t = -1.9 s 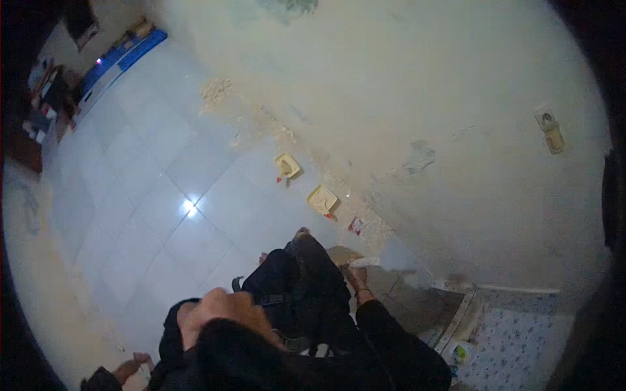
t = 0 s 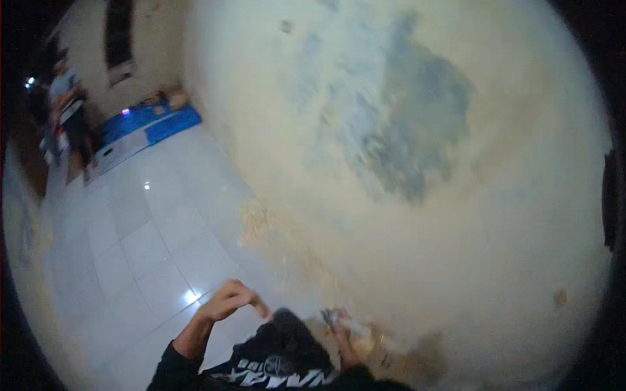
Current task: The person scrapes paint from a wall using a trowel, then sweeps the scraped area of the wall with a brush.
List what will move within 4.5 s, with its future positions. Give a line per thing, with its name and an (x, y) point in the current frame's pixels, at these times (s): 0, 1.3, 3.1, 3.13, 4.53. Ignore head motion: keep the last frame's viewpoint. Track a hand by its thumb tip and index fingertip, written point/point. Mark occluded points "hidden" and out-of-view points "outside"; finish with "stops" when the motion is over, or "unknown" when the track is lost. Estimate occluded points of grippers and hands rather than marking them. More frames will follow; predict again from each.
metal trowel with wooden handle: (343, 323) (351, 125) (354, 100) (351, 101) (280, 293)
left hand: (238, 302)/(249, 312) (200, 198)/(198, 201) (242, 200)/(241, 205) (243, 201)/(242, 206) (286, 287)/(283, 288)
right hand: (333, 309)/(332, 307) (361, 116)/(367, 117) (357, 93)/(362, 92) (356, 95)/(361, 95) (313, 328)/(312, 328)

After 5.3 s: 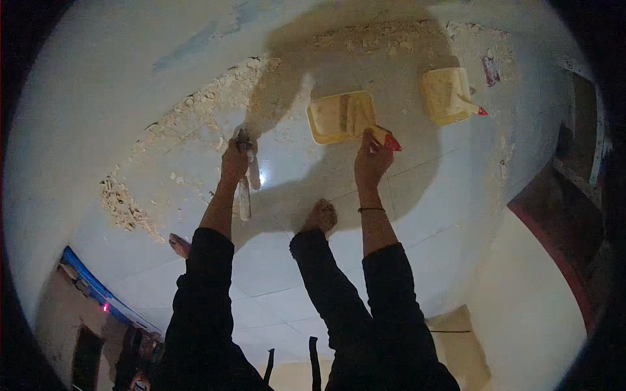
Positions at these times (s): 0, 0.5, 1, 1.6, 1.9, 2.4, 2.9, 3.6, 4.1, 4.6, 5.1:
metal trowel with wooden handle: (244, 171) (248, 158) (246, 149) (257, 159) stops
wide paintbrush with red-tipped handle: (368, 125) (364, 127) (365, 130) (364, 133) (366, 134) (345, 142) (343, 144) (346, 154) (343, 159) (354, 145) (368, 152)
left hand: (244, 143)/(239, 142) (247, 144)/(240, 129) (246, 154)/(232, 139) (228, 347)/(222, 336) (221, 343)/(218, 336) (220, 341)/(218, 335) (219, 340)/(216, 334) stops
right hand: (365, 131)/(368, 130) (364, 131)/(368, 126) (365, 133)/(369, 131) (364, 133)/(370, 132) (371, 134)/(372, 135) (345, 159)/(343, 146) (342, 161)/(338, 150) (346, 176)/(339, 166) (344, 181)/(339, 172) (355, 157)/(354, 147) (377, 153)/(380, 150)

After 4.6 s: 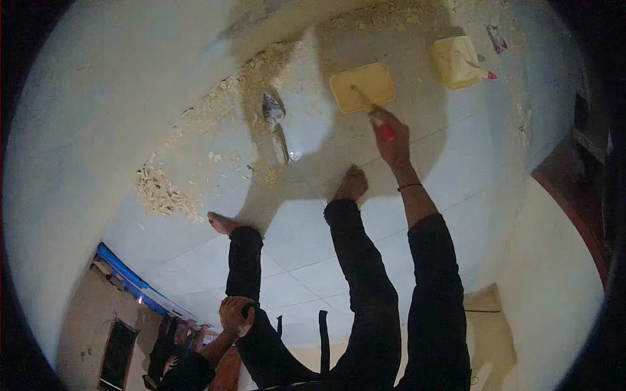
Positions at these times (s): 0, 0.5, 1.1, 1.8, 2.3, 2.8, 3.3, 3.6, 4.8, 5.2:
wide paintbrush with red-tipped handle: (373, 110) (388, 118) (392, 114) (477, 290) hidden hidden hidden hidden hidden hidden
left hand: (251, 309)/(250, 303) (248, 311)/(247, 305) (251, 309)/(249, 303) (265, 277)/(264, 268) (178, 263)/(179, 258) (224, 266)/(220, 265) (198, 270)/(200, 269) (202, 268)/(203, 264) (209, 272)/(211, 266) (208, 279)/(213, 273)
right hand: (375, 122)/(374, 113) (396, 119)/(399, 117) (403, 116)/(405, 115) (491, 304)/(498, 272) unknown

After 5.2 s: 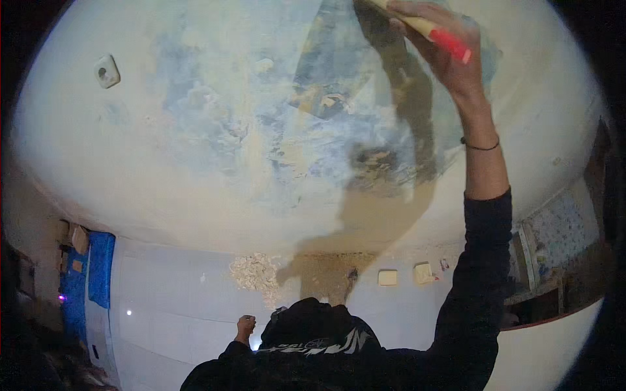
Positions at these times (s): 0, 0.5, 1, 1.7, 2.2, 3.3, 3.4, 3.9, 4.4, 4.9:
wide paintbrush with red-tipped handle: (409, 20) (350, 158) (354, 142) (372, 173) (387, 162) (378, 204) (397, 207) (432, 206) (427, 184) (375, 219)
left hand: (253, 316)/(254, 317) (259, 307)/(257, 308) (254, 309)/(255, 309) (259, 310)/(258, 310) (259, 310)/(257, 310) (269, 313)/(267, 314) (269, 314)/(266, 316) (271, 330)/(268, 331) (277, 322)/(273, 323) (276, 311)/(272, 311)
right hand: (404, 32)/(393, 11) (353, 171)/(344, 158) (368, 148)/(362, 140) (372, 183)/(366, 170) (394, 164)/(388, 156) (380, 212)/(380, 203) (395, 211)/(395, 202) (426, 209)/(432, 203) (422, 190)/(424, 182) (373, 227)/(374, 218)

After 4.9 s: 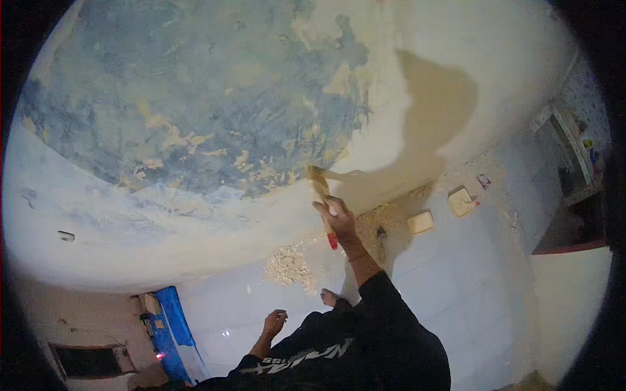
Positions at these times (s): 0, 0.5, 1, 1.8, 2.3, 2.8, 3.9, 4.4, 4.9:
wide paintbrush with red-tipped handle: (322, 202) (305, 200) (272, 212) (189, 180) (204, 200) (238, 215) (269, 224) (113, 180) hidden
left hand: (285, 314)/(285, 313) (271, 317)/(272, 316) (266, 306)/(267, 305) (284, 325)/(285, 324) (278, 314)/(280, 313) (285, 321)/(288, 320) (284, 331)/(287, 332) (286, 315)/(288, 314) (295, 305)/(295, 304)
right hand: (325, 210)/(315, 204) (299, 204)/(298, 197) (263, 215)/(264, 211) (196, 179)/(187, 180) (212, 209)/(204, 206) (244, 216)/(240, 217) (270, 228)/(268, 226) (114, 177)/(111, 176) unknown

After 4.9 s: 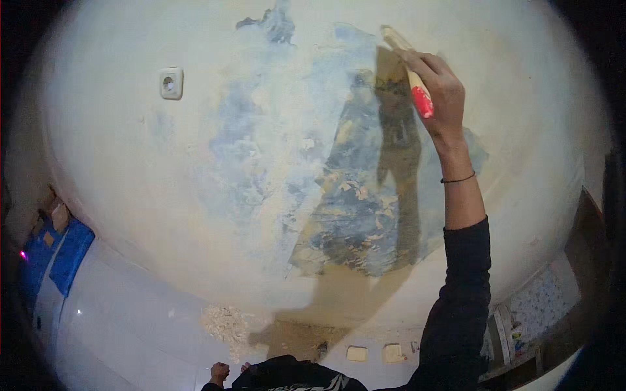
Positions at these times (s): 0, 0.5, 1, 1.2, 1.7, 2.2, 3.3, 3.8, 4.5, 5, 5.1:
wide paintbrush with red-tipped handle: (407, 66) (337, 121) (302, 152) (332, 72) (280, 223) (309, 182) (270, 287) (286, 250) (262, 240) (271, 55) (270, 113)
left hand: (229, 364)/(227, 362) (225, 365)/(226, 368) (230, 372)/(227, 373) (224, 373)/(225, 377) (222, 371)/(221, 372) (218, 375)/(219, 376) outside (218, 383)/(218, 383) outside (209, 362)/(209, 363) (216, 363)/(216, 364)
right hand: (412, 73)/(402, 53) (350, 129)/(330, 108) (310, 161)/(293, 149) (339, 77)/(323, 60) (286, 234)/(278, 224) (312, 181)/(321, 181) (274, 291)/(267, 288) (294, 258)/(284, 249) (266, 243)/(258, 238) (274, 67)/(262, 53) (275, 124)/(265, 110)

